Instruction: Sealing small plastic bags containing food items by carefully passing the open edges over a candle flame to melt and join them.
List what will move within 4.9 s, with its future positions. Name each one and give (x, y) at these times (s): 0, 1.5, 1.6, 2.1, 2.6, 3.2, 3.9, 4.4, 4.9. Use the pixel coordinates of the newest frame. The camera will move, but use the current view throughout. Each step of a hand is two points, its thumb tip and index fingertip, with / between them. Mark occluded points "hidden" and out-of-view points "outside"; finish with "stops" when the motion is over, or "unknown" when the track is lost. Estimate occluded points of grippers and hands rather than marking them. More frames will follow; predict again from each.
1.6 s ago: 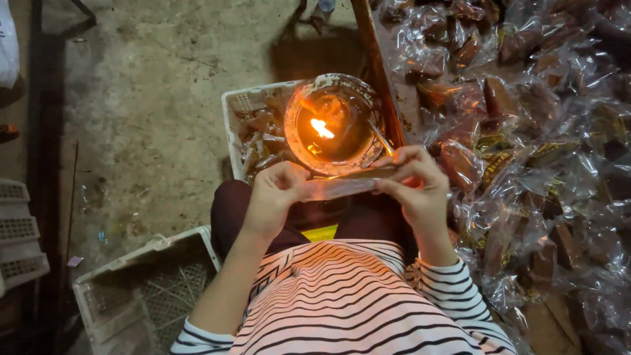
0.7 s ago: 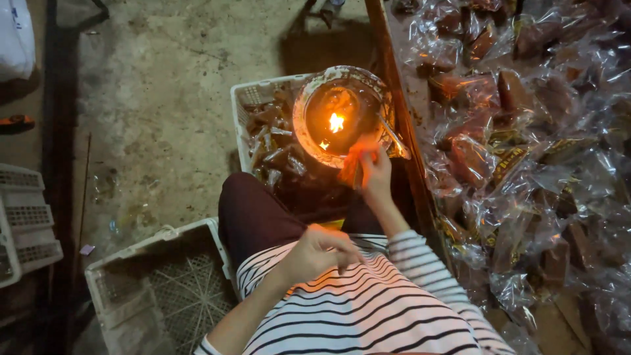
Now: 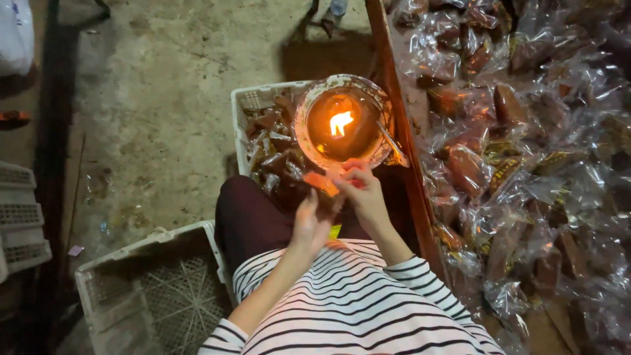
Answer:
brown food packet in clear plastic: (450, 102) (331, 205) (329, 203) (326, 197) (361, 186) (341, 189) (363, 211) (351, 225) (348, 170)
left hand: (316, 187)/(329, 182) (338, 199)/(327, 188) (340, 207)/(333, 182) (304, 171)/(296, 180) (299, 182)/(287, 163) (318, 192)/(335, 190) (332, 214)/(312, 216) (358, 251)/(355, 253) (368, 290)/(365, 298)
right hand: (329, 178)/(337, 184) (347, 231)/(357, 181) (337, 224)/(342, 198) (353, 200)/(353, 193) (391, 183)/(390, 192) (390, 180)/(385, 192) (394, 199)/(409, 205) (354, 246)/(335, 216) (349, 157)/(348, 163)

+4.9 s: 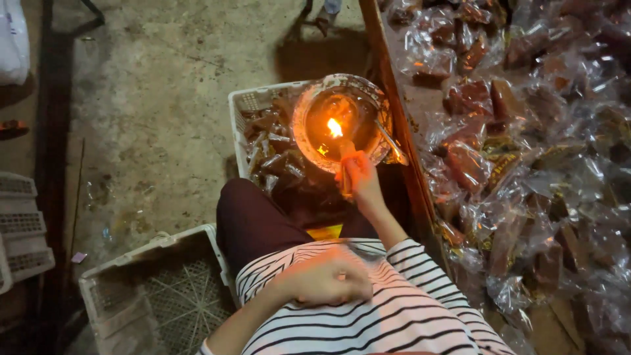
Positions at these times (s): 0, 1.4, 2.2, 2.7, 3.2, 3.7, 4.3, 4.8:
brown food packet in clear plastic: (347, 170) (310, 207) hidden hidden hidden hidden hidden hidden
brown food packet in clear plastic: hidden (462, 162) (462, 149) (457, 192) (358, 207) (333, 194) (344, 198) (333, 195)
left hand: (369, 290)/(367, 297) (305, 214)/(301, 208) (370, 214)/(375, 200) (381, 224)/(373, 178) (345, 186)/(332, 183) (336, 194)/(324, 180) (326, 186)/(305, 154) (305, 158)/(294, 183)
right hand: (348, 157)/(347, 163) (433, 163)/(459, 149) (456, 170)/(483, 142) (460, 172)/(463, 165) (372, 208)/(371, 214) (352, 212)/(370, 170) (344, 215)/(350, 193) (356, 197)/(361, 188)

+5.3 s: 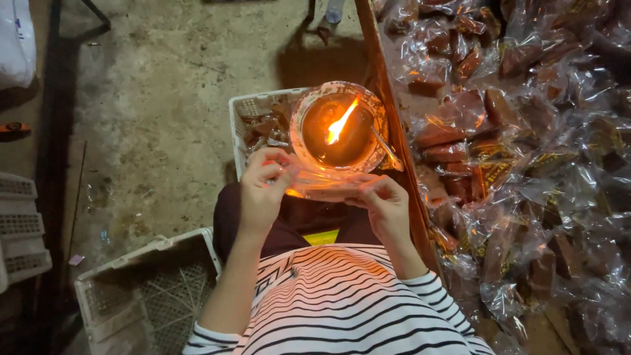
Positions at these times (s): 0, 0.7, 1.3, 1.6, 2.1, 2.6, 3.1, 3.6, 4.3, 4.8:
brown food packet in clear plastic: (328, 186) (355, 196) (346, 221) (336, 223) (330, 214) (314, 214) (344, 180) (332, 182) (304, 206) hidden
brown food packet in clear plastic: (442, 132) (442, 132) (442, 132) (442, 132) (442, 132) (442, 132) (442, 132) (442, 132) (447, 132) (366, 225)
left hand: (300, 170)/(289, 186) (322, 206)/(311, 214) (354, 233)/(351, 234) (337, 217)/(333, 237) (327, 193)/(326, 193) (315, 182)/(305, 204) (312, 194)/(313, 205) (325, 182)/(323, 174) (291, 216)/(285, 217) (377, 224)/(365, 189)
right hand: (363, 186)/(364, 194) (382, 198)/(402, 201) (352, 230)/(344, 194) (338, 229)/(337, 221) (325, 189)/(324, 204) (313, 207)/(312, 214) (335, 157)/(339, 164) (339, 183)/(345, 195) (436, 133)/(472, 111) (375, 207)/(376, 204)

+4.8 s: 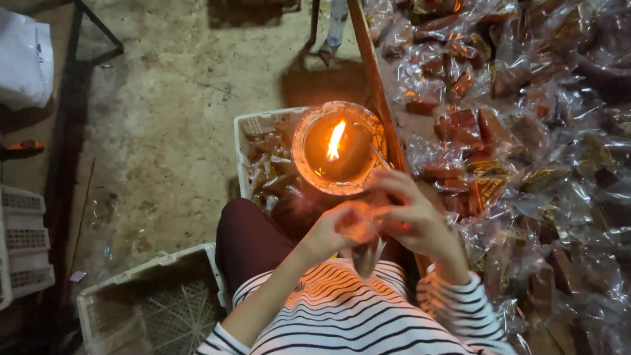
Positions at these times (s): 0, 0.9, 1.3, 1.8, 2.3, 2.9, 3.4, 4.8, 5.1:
brown food packet in clear plastic: (365, 237) (337, 216) (340, 230) (323, 214) (321, 218) (323, 228) (319, 210) (340, 214) (358, 215)
left hand: (376, 236)/(364, 202) (343, 225)/(331, 200) (332, 215)/(317, 208) (335, 226)/(309, 217) (326, 202)/(330, 196) (319, 204)/(315, 196) (327, 226)/(307, 191) (326, 221)/(316, 224) (331, 239)/(308, 235)
right hand: (373, 220)/(374, 216) (347, 217)/(343, 185) (364, 235)/(347, 237) (333, 238)/(334, 218) (334, 221)/(333, 210) (335, 240)/(344, 238) (350, 223)/(348, 222) (363, 221)/(370, 213) (385, 203)/(396, 203)

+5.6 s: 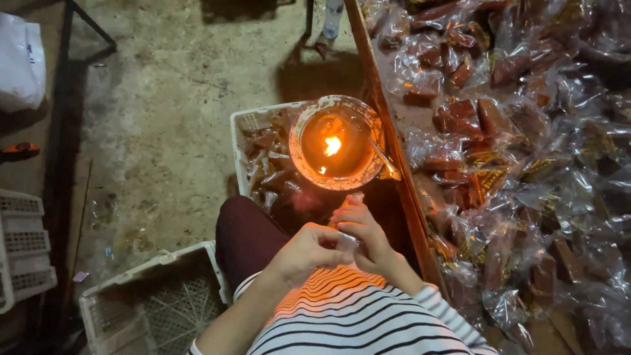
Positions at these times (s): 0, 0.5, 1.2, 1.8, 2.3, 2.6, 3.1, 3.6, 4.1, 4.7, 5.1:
brown food packet in clear plastic: (350, 225) (340, 185) (324, 190) (298, 219) hidden hidden hidden hidden hidden hidden hidden
brown food packet in clear plastic: (441, 159) (441, 159) (441, 159) (434, 160) (428, 161) (364, 195) (346, 236) (328, 201) (322, 212) (366, 185) (342, 191)
left hand: (356, 260)/(348, 259) (366, 284)/(372, 281) (322, 198)/(321, 185) (294, 229)/(293, 225) (291, 217)/(290, 208) (349, 220)/(339, 193) (303, 208)/(311, 214) (264, 205)/(274, 191) (319, 191)/(311, 202) (272, 182)/(275, 193) (310, 190)/(303, 162)
right hand: (351, 256)/(337, 225) (341, 169)/(340, 175) (339, 184)/(345, 192) (437, 167)/(442, 144) (426, 169)/(432, 154) (368, 197)/(374, 185) (357, 240)/(367, 251) (347, 214)/(344, 218) (338, 212)/(341, 188) (374, 196)/(375, 193) (373, 197)/(376, 201)

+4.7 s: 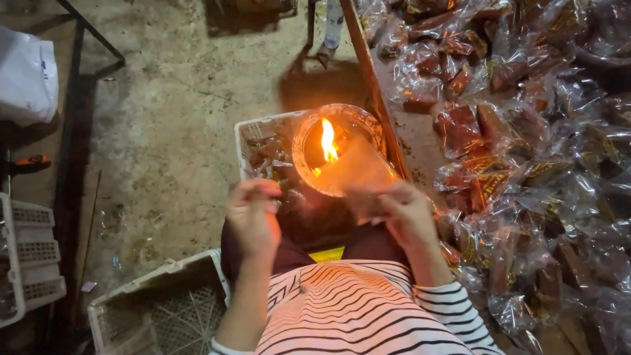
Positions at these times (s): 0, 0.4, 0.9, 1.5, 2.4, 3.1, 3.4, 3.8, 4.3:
brown food packet in clear plastic: (365, 187) (338, 193) (330, 196) (353, 231) (342, 192) (333, 193) (349, 217) hidden hidden
brown food packet in clear plastic: (458, 130) (458, 130) (458, 130) (458, 130) (458, 130) (458, 130) (458, 130) (459, 129) (382, 158)
left hand: (274, 188)/(277, 199) (311, 195)/(304, 168) (313, 211)/(306, 211) (348, 280)/(345, 271) (367, 264)/(366, 266) (335, 209)/(329, 193) (343, 230)/(336, 212) (289, 223)/(287, 218) (330, 230)/(319, 205)
right hand: (375, 201)/(376, 197) (373, 201)/(376, 205) (350, 214)/(354, 210) (359, 198)/(370, 194) (335, 169)/(337, 180) (339, 187)/(352, 189) (346, 192)/(343, 188) (452, 141)/(465, 109) (396, 162)/(410, 156)

